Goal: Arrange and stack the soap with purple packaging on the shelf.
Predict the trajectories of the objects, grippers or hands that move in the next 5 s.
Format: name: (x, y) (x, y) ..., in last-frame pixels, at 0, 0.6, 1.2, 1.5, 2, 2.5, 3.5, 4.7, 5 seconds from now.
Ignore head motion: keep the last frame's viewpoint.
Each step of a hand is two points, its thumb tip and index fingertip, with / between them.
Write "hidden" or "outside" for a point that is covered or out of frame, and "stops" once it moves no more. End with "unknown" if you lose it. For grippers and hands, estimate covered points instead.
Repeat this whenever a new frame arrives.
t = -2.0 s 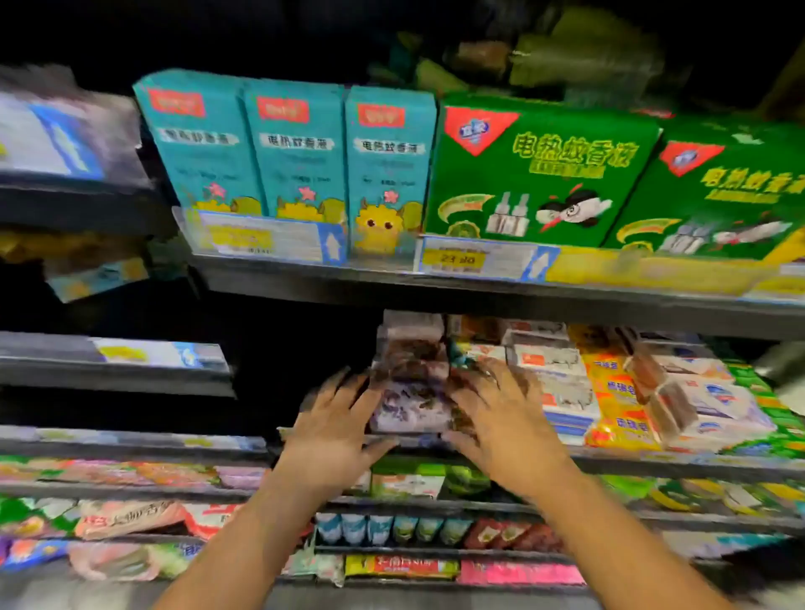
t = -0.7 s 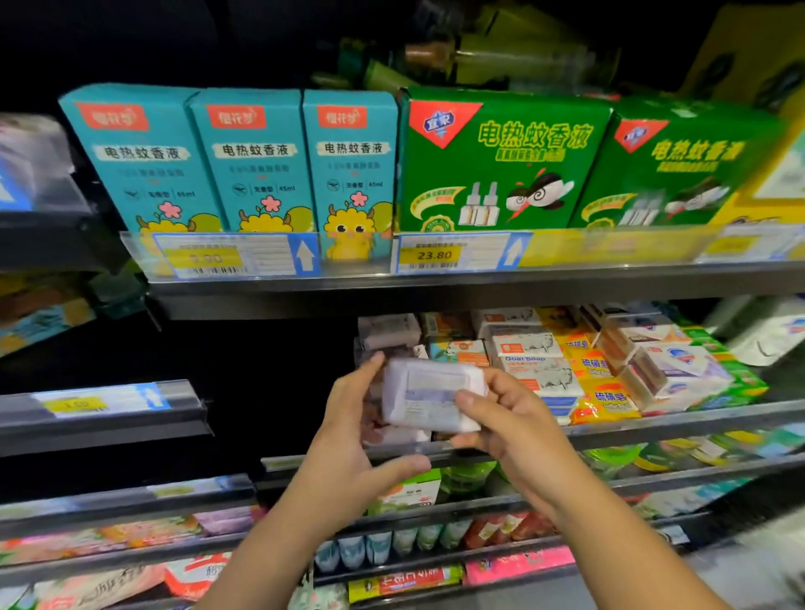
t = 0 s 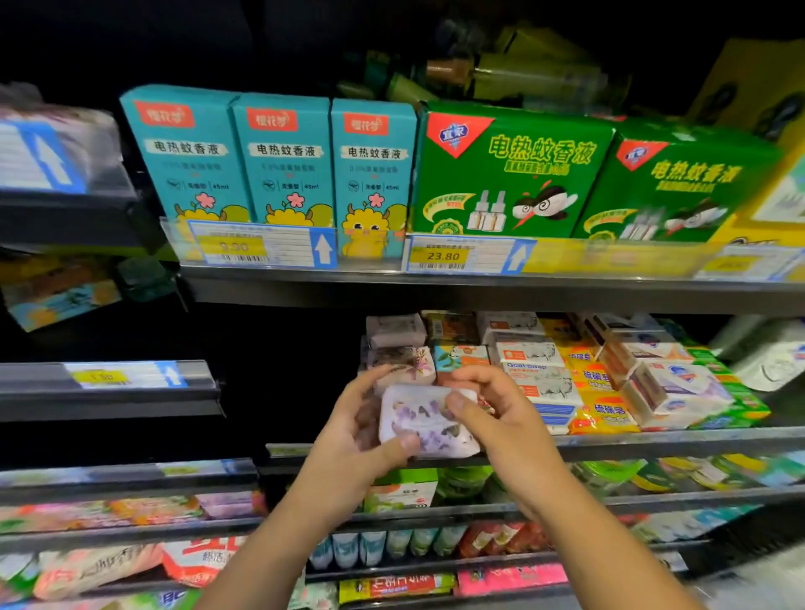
purple floral wrapped soap bar: (428, 421) (419, 413) (431, 417) (421, 421) (409, 428) (406, 396) (323, 382) (317, 344) (319, 341)
pinkish floral wrapped soap bar: (402, 365) (402, 365) (402, 365) (402, 365) (402, 365) (402, 365) (402, 365) (392, 373) (387, 382)
left hand: (427, 435)/(395, 374) (424, 434)/(408, 393) (435, 439)/(392, 366) (436, 462)/(400, 383) (394, 401)/(400, 418) (396, 427)/(395, 369) (302, 385)/(319, 361) (346, 385)/(334, 350) (375, 426)/(368, 353)
right hand: (448, 398)/(447, 376) (442, 441)/(448, 385) (453, 449)/(461, 376) (407, 438)/(418, 362) (437, 388)/(431, 411) (422, 377)/(412, 369) (409, 398)/(399, 358) (406, 403)/(413, 348) (402, 407)/(406, 358)

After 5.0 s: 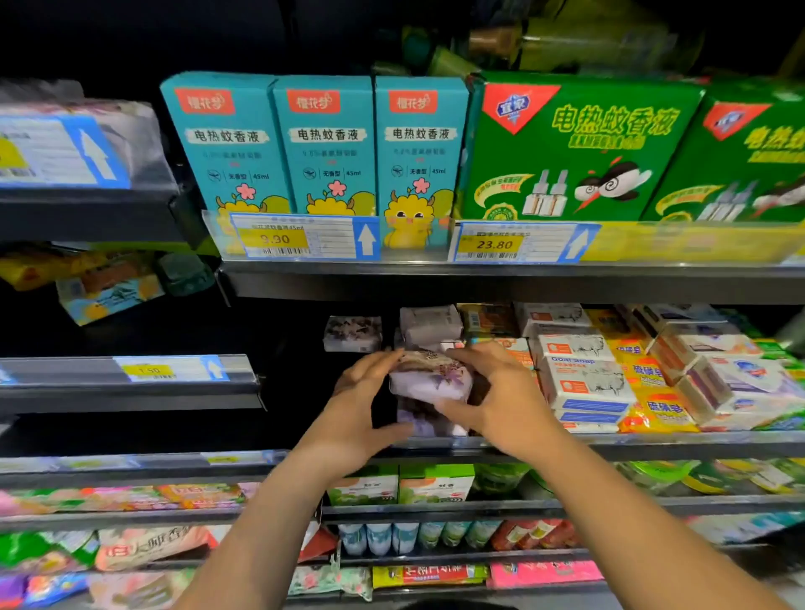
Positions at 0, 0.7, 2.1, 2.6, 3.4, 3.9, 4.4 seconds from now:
pinkish floral wrapped soap bar: (430, 377) (478, 405) (480, 419) (571, 424) (591, 459) (563, 450) (559, 397)
left hand: (415, 421)/(406, 346) (474, 474)/(473, 388) (474, 457)/(460, 406) (567, 445)/(536, 358) (564, 508)/(523, 432) (511, 420)/(516, 442) (509, 419)/(540, 370)
right hand: (442, 402)/(445, 352) (495, 381)/(486, 369) (498, 445)/(506, 395) (520, 492)/(527, 393) (570, 473)/(578, 359) (563, 399)/(553, 413) (569, 355)/(541, 377)

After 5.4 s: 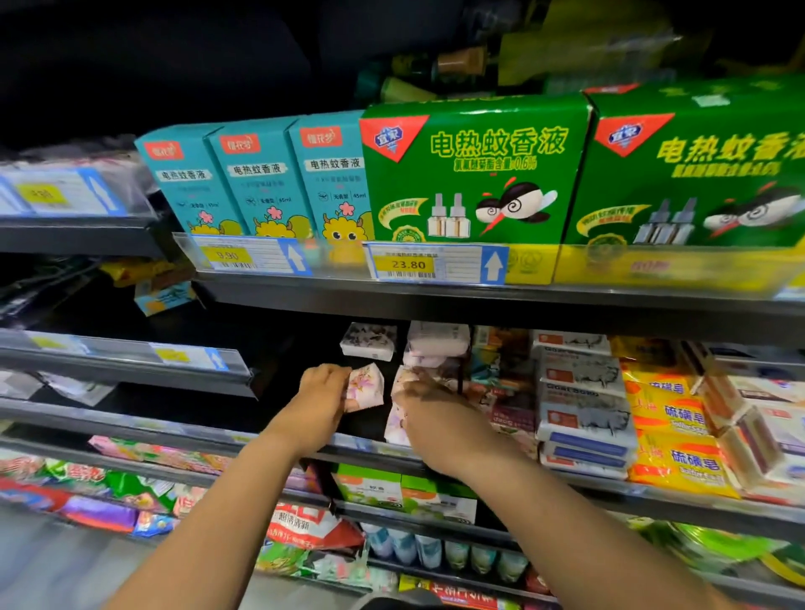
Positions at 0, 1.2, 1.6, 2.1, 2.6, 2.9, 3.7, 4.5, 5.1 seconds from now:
purple floral wrapped soap bar: (438, 340) (429, 341) (426, 356) (428, 417) (488, 450) (477, 448) (465, 426) (444, 438) (423, 455)
left hand: (341, 402)/(348, 366) (361, 403)/(352, 363) (359, 420)/(359, 423) (404, 438)/(392, 381) (479, 489)/(471, 420) (447, 473)/(453, 423) (436, 454)/(429, 420) (432, 463)/(425, 404) (423, 489)/(395, 415)
right hand: (416, 415)/(401, 401) (439, 367)/(456, 323) (431, 375)/(448, 350) (449, 405)/(441, 412) (519, 425)/(510, 415) (493, 491)/(488, 429) (482, 456)/(473, 404) (450, 479)/(457, 413) (427, 502)/(436, 427)

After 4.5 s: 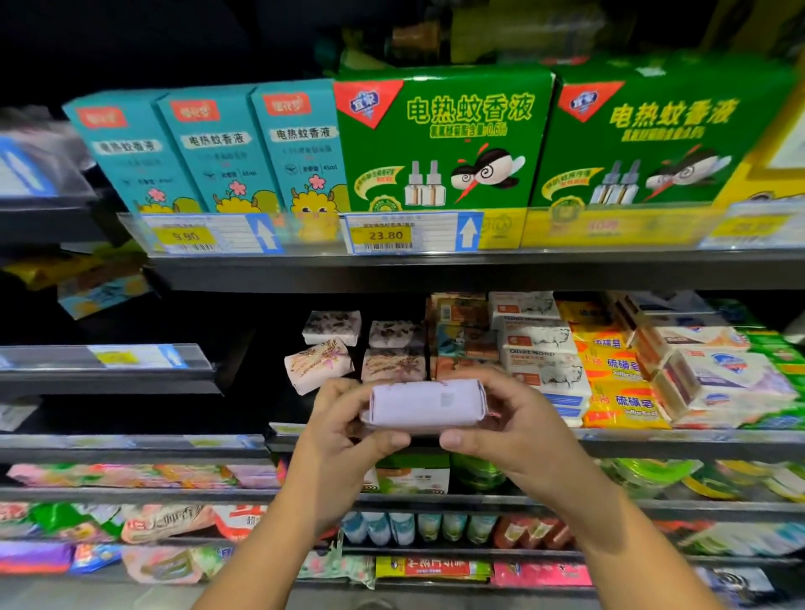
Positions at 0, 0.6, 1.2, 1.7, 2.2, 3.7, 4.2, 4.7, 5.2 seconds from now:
purple floral wrapped soap bar: (426, 405) (409, 424) (401, 404) (392, 426) (349, 407) (343, 393) stops
purple floral wrapped soap bar: (396, 335) (396, 335) (396, 335) (396, 335) (396, 335) (396, 335) (392, 333) (388, 334) (379, 337)
left hand: (420, 429)/(407, 375) (416, 452)/(384, 385) (389, 444)/(364, 374) (373, 441)/(370, 398) (356, 430)/(346, 375) (351, 392)/(338, 344) (350, 405)/(345, 376) (347, 408)/(342, 378) (351, 393)/(341, 346)
right hand: (438, 442)/(439, 379) (415, 468)/(417, 397) (417, 410)/(426, 362) (432, 371)/(415, 390) (365, 413)/(353, 383) (388, 355)/(390, 325) (394, 362)/(400, 315) (393, 361)/(395, 311) (370, 346)/(389, 333)

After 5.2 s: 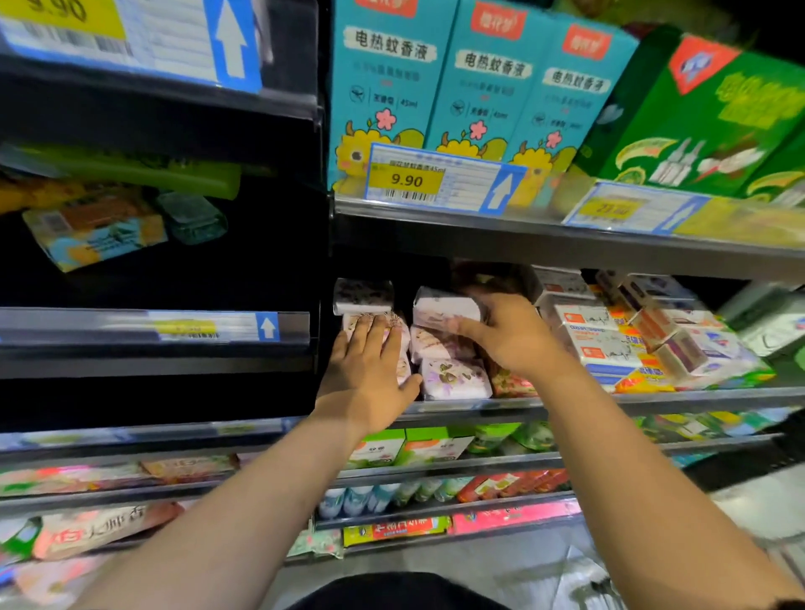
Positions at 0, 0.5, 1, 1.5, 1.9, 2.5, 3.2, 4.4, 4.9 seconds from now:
purple floral wrapped soap bar: (447, 311) (456, 383) (432, 381) (446, 381) (459, 397) (469, 388) (470, 375) (462, 405) (480, 361)
left hand: (418, 368)/(395, 318) (421, 394)/(446, 348) (412, 366)/(404, 327) (423, 399)/(417, 349) (445, 382)/(433, 342) (446, 414)/(440, 350) (479, 380)/(458, 322) (447, 379)/(445, 382) (428, 372)/(459, 339)
right hand: (449, 319)/(460, 307) (475, 353)/(469, 358) (449, 396)/(453, 361) (465, 406)/(459, 359) (494, 354)/(460, 371) (489, 432)/(484, 362) (460, 423)/(479, 357) (489, 385)/(474, 387) (493, 384)/(486, 335)

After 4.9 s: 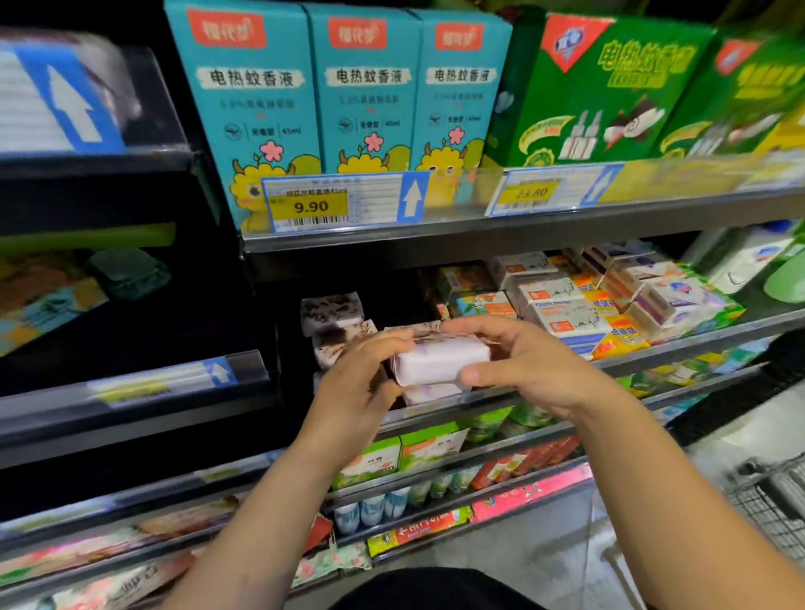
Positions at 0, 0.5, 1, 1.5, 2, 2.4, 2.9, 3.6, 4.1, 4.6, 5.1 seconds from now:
purple floral wrapped soap bar: (440, 360) (374, 298) (326, 300) stops
pinkish floral wrapped soap bar: (413, 330) (413, 330) (413, 330) (410, 341) (405, 317) (414, 360) (417, 404) (431, 415) (510, 397) (648, 344) (711, 336)
left hand: (396, 379)/(416, 343) (380, 384)/(369, 359) (368, 386)/(358, 367) (365, 382)/(364, 365) (351, 387)/(362, 369) (384, 390)/(375, 330) (416, 418)/(413, 383) (429, 435)/(426, 400) (497, 451)/(490, 389) (573, 372)/(560, 358) (617, 377)/(615, 343)
right hand: (459, 379)/(443, 332) (380, 309)/(382, 281) (344, 316)/(339, 283) (419, 334)/(399, 316) (420, 320)/(407, 288) (422, 345)/(419, 337) (459, 387)/(436, 388) (472, 443)/(464, 405) (529, 407)/(518, 369) (609, 359)/(606, 366) (641, 369)/(627, 331)

